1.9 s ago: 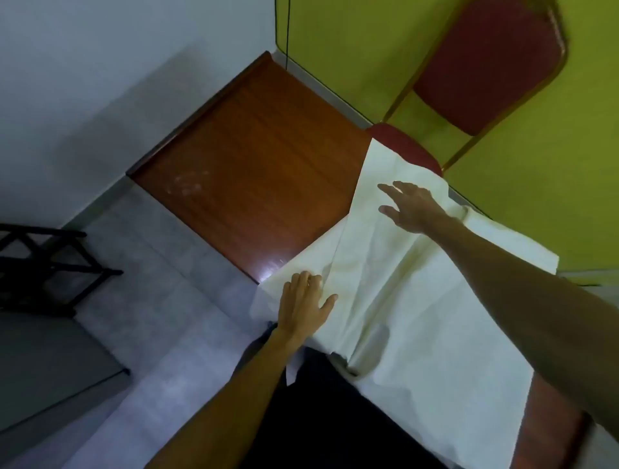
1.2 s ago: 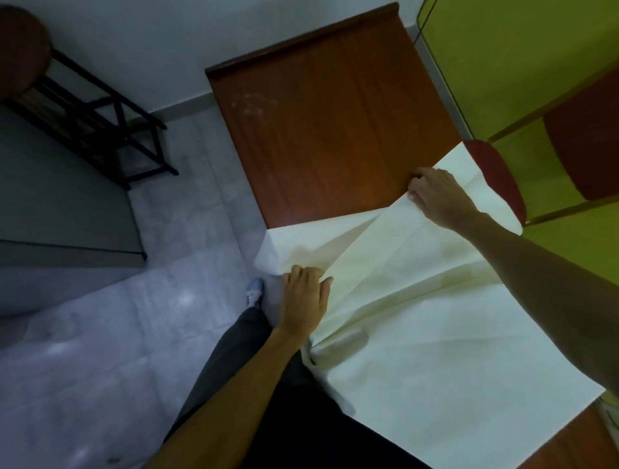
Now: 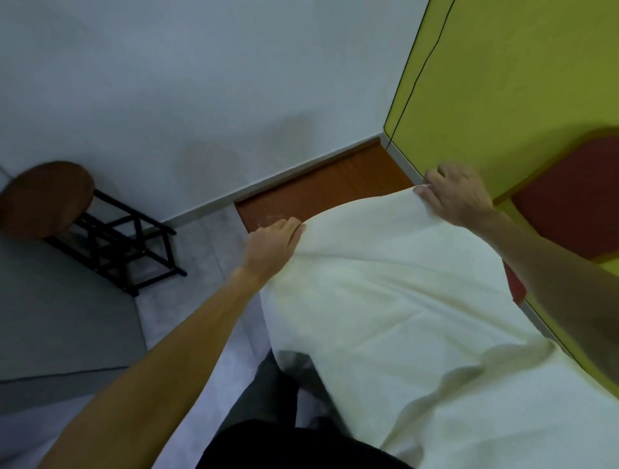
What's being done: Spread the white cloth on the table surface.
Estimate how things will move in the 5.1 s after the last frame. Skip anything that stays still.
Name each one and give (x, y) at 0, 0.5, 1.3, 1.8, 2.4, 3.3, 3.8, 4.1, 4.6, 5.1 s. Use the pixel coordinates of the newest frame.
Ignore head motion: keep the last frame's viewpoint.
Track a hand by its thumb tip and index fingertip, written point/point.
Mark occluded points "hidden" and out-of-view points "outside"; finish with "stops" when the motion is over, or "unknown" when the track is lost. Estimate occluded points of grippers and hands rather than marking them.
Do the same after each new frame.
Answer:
white tablecloth: (445, 353) (392, 255) (381, 278) (360, 270) (359, 254) (376, 288) (385, 307) (397, 316) (407, 341) (437, 375)
left hand: (299, 223)/(293, 229) (270, 161)/(267, 172) (267, 207)/(258, 190) (250, 192)/(251, 190) (253, 153)/(250, 153) (401, 240)/(407, 223) (452, 341)/(476, 332) (466, 378)/(506, 382) (490, 383)/(489, 377) (558, 423)/(551, 418)
right hand: (420, 183)/(436, 186) (372, 126)/(386, 128) (366, 178)/(385, 169) (389, 167)/(396, 169) (388, 138)/(394, 148) (475, 278)/(496, 286) (459, 419)/(490, 447) outside outside outside

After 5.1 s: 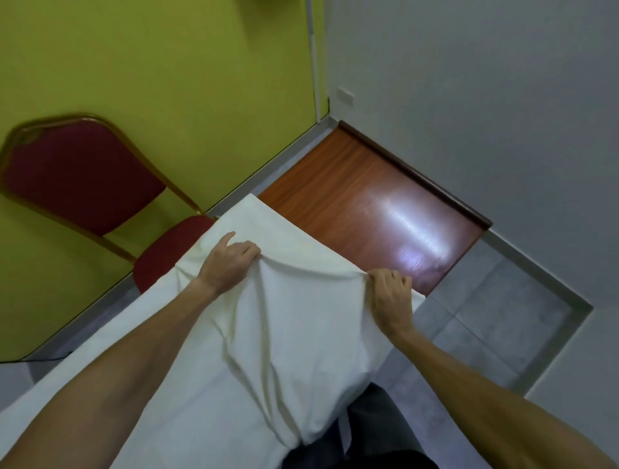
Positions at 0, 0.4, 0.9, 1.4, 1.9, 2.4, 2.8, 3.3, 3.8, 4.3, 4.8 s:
white tablecloth: (232, 358) (265, 325) (247, 344) (245, 346) (253, 356) (248, 342) (293, 301) (304, 298) (318, 287) (325, 278) (379, 234)
left hand: (252, 251)/(251, 253) (294, 222)/(297, 223) (268, 291)/(268, 264) (215, 293)/(233, 275) (227, 264)/(229, 266) (261, 180)/(263, 187) (308, 163)/(303, 165) (299, 249)/(291, 234) (332, 195)/(331, 194) (343, 143)/(343, 150) (425, 37)/(421, 42)
right hand: (384, 282)/(374, 277) (422, 249)/(414, 246) (337, 356)/(351, 346) (321, 395)/(324, 378) (364, 380)/(356, 368) (435, 287)/(424, 285) (457, 236)/(452, 241) (388, 290)/(392, 303) (431, 251)/(431, 250) (476, 216)/(470, 225) (574, 124)/(570, 136)

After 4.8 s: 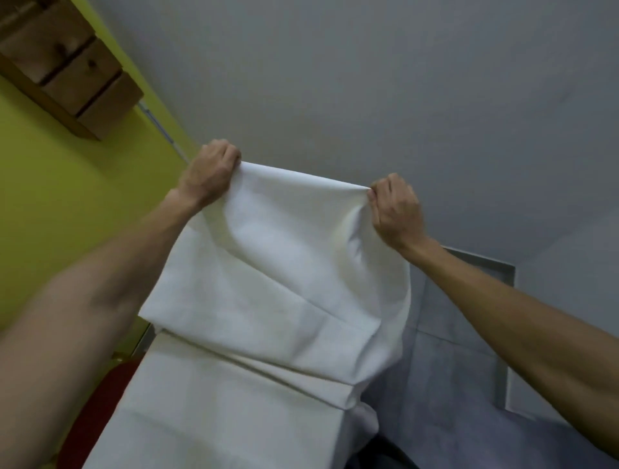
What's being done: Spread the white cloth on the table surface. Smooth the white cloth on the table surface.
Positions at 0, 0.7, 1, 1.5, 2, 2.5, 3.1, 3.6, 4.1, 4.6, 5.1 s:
white tablecloth: (266, 353) (274, 347) (276, 340) (267, 328) (257, 321) (266, 334) (253, 371) outside outside outside outside
left hand: (229, 158)/(229, 162) (260, 269)/(255, 247) (244, 252)/(249, 250) (216, 245)/(214, 232) (201, 218)/(202, 213) (244, 242)/(241, 231) (244, 274)/(234, 255) (185, 397)/(165, 380) outside outside outside
right hand: (377, 188)/(381, 196) (351, 272)/(350, 260) (358, 264)/(350, 258) (343, 243)/(349, 234) (339, 249)/(337, 247) (315, 265)/(318, 250) (302, 306)/(313, 270) (252, 381)/(257, 341) outside outside outside

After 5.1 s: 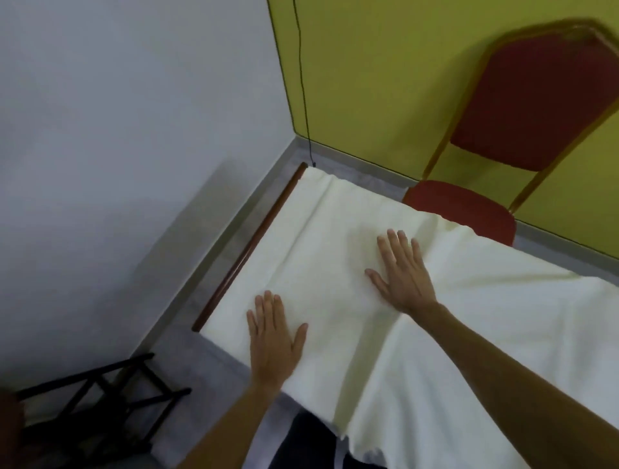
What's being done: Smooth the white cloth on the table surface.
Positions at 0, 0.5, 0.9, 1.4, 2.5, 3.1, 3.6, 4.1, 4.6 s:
white tablecloth: (430, 338) (392, 296) (381, 303) (345, 280) (347, 280) (432, 344) (433, 358) (431, 351) (441, 350)
left hand: (303, 324)/(274, 299) (251, 324)/(230, 315) (231, 315)/(233, 314) (171, 262)/(164, 268) (180, 252)/(177, 256) (355, 290)/(352, 265) (330, 280)/(325, 249) (380, 294)/(378, 262) (323, 301)/(312, 267)
right hand: (369, 269)/(383, 241) (312, 219)/(306, 204) (310, 192)/(314, 194) (266, 150)/(269, 150) (271, 151)/(271, 149) (396, 263)/(409, 251) (462, 318)/(481, 305) (441, 327)/(476, 303) (578, 397)/outside

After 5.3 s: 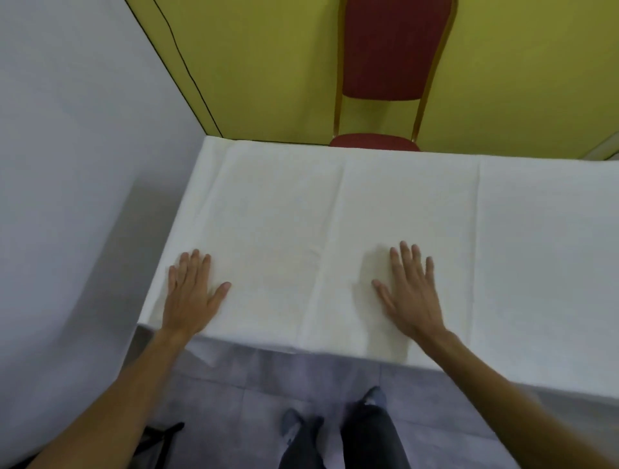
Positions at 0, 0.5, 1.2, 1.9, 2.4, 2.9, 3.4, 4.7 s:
left hand: (226, 283)/(206, 262) (207, 309)/(190, 282) (236, 327)/(224, 288) (564, 297)/(506, 270) (502, 307)/(451, 290) (535, 306)/(485, 281) (564, 330)/(514, 305) (501, 299)/(448, 247)
right hand: (378, 279)/(397, 252) (305, 315)/(330, 280) (375, 346)/(403, 301) outside outside outside outside (594, 299)/(597, 270)

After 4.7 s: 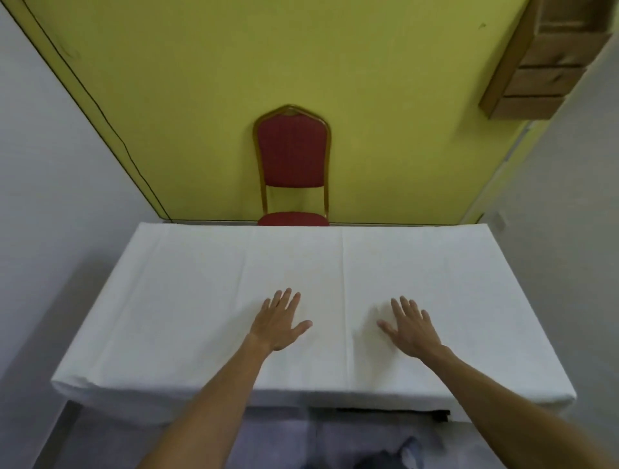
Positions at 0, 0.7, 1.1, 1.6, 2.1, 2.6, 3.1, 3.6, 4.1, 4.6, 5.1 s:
left hand: (309, 320)/(296, 291) (229, 346)/(213, 334) (208, 336)/(202, 314) (172, 286)/(171, 270) (163, 238)/(157, 227) (264, 242)/(263, 231) (312, 246)/(306, 232) (354, 248)/(347, 233) (386, 304)/(371, 286) (412, 354)/(396, 334) (417, 360)/(396, 344)
right hand: (379, 316)/(395, 299) (370, 319)/(390, 307) (265, 329)/(278, 307) (218, 276)/(234, 262) (260, 237)/(280, 225) (273, 235)/(287, 226) (368, 234)/(377, 224) (455, 227)/(463, 221) (408, 295)/(412, 278) (422, 352)/(422, 336) (489, 361)/(490, 335)

